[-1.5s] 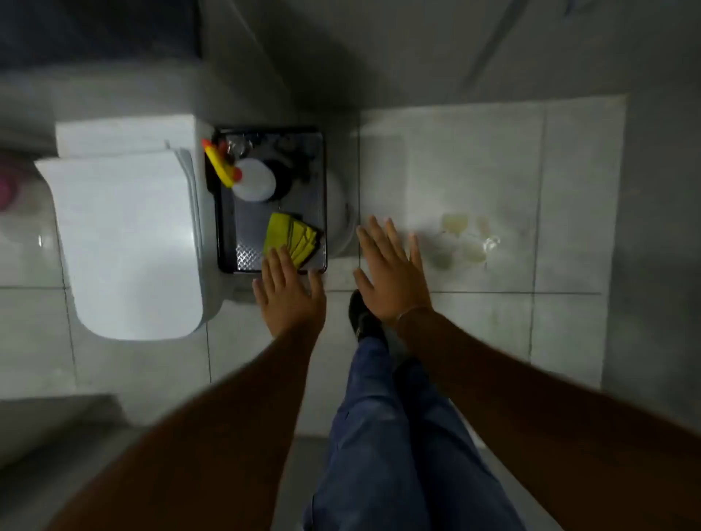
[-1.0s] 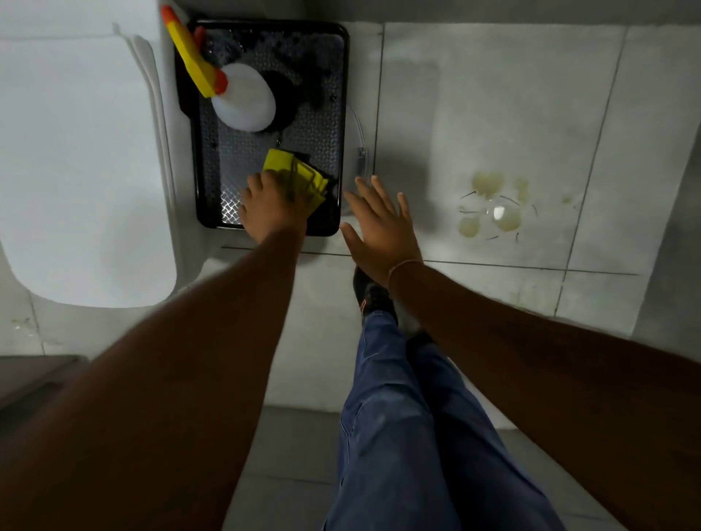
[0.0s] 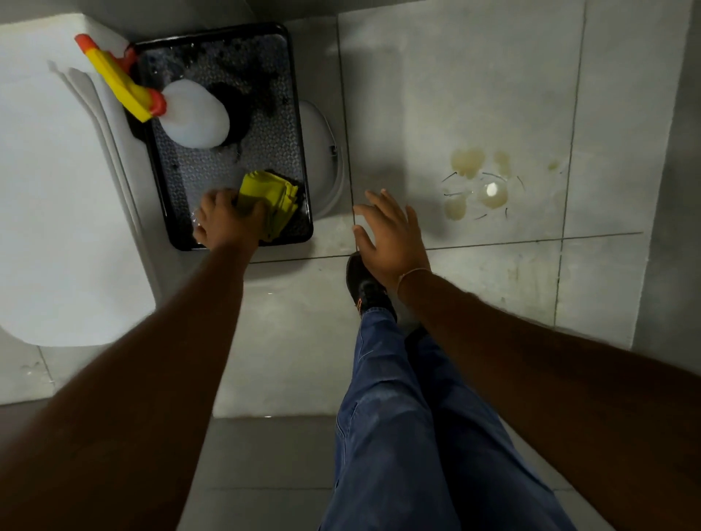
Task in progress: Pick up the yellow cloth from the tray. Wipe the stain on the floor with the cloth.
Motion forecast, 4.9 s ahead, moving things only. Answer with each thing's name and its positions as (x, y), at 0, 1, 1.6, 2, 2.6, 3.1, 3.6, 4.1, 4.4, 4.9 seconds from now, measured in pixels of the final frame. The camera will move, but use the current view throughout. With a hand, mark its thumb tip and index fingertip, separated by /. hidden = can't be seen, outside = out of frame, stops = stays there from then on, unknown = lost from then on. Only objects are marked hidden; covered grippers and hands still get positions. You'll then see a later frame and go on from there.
yellow cloth: (268, 203) (474, 219) (482, 203) (523, 222) (528, 218) (470, 227) (455, 226) (477, 202) (445, 200) (462, 178)
left hand: (262, 206)/(243, 198) (444, 212)/(429, 212) (426, 207)/(418, 174) (424, 205)/(420, 173) (423, 208)/(420, 179) (415, 214)/(417, 179) (414, 209)/(416, 179) stops
right hand: (360, 227)/(359, 207) (474, 228)/(473, 213) (476, 220)/(479, 193) (513, 239)/(526, 215) (519, 236)/(531, 210) (474, 236)/(460, 220) (451, 236)/(447, 211) (468, 218)/(475, 190) (447, 213)/(436, 189) (463, 191)/(454, 168)

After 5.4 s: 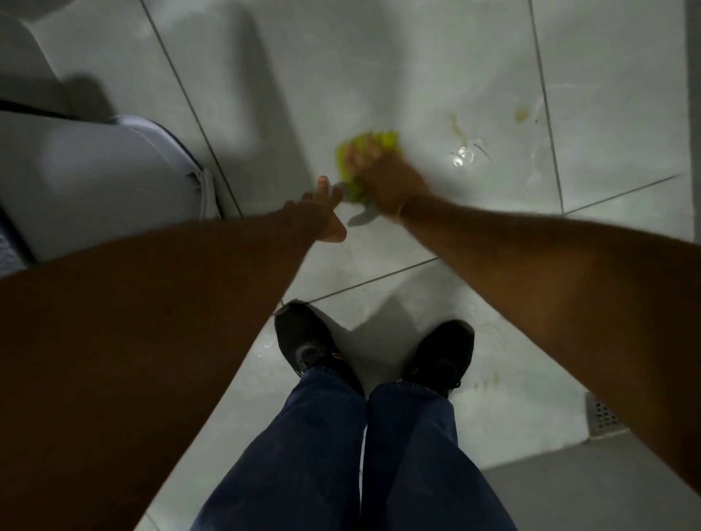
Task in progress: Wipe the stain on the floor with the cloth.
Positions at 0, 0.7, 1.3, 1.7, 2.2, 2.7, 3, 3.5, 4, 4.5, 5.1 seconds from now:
yellow cloth: (368, 163) (389, 230) (419, 174) (516, 144) (530, 142) (483, 175) (465, 117) (521, 130) (518, 163) (470, 220) (399, 176)
left hand: (336, 237)/(335, 186) (331, 231)/(332, 187) (338, 233)/(337, 187) (360, 231)/(340, 190) (354, 233)/(339, 189) (349, 234)/(335, 189) (345, 237)/(336, 190) (349, 238)/(336, 190) (345, 240)/(336, 191) (342, 236)/(334, 190) (330, 236)/(335, 193)
right hand: (360, 193)/(350, 150) (386, 251)/(369, 219) (425, 202)/(407, 160) (490, 164)/(523, 127) (514, 174)/(532, 124) (486, 201)/(477, 157) (451, 148)/(458, 97) (503, 158)/(527, 108) (501, 189)/(525, 146) (470, 247)/(462, 210) (406, 194)/(387, 163)

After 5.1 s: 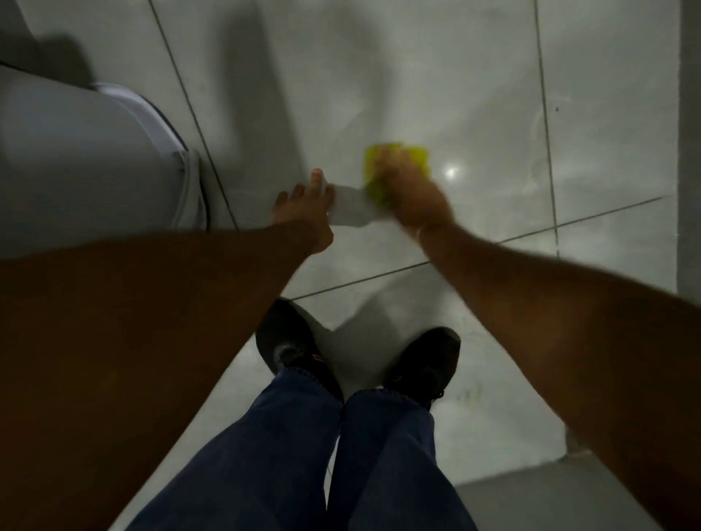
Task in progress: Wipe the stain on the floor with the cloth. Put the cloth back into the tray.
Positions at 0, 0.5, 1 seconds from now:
yellow cloth: (395, 173) (406, 297) outside
left hand: (320, 230)/(329, 186) (293, 310)/(293, 228) outside
right hand: (402, 193)/(385, 159) (391, 290)/(402, 298) outside

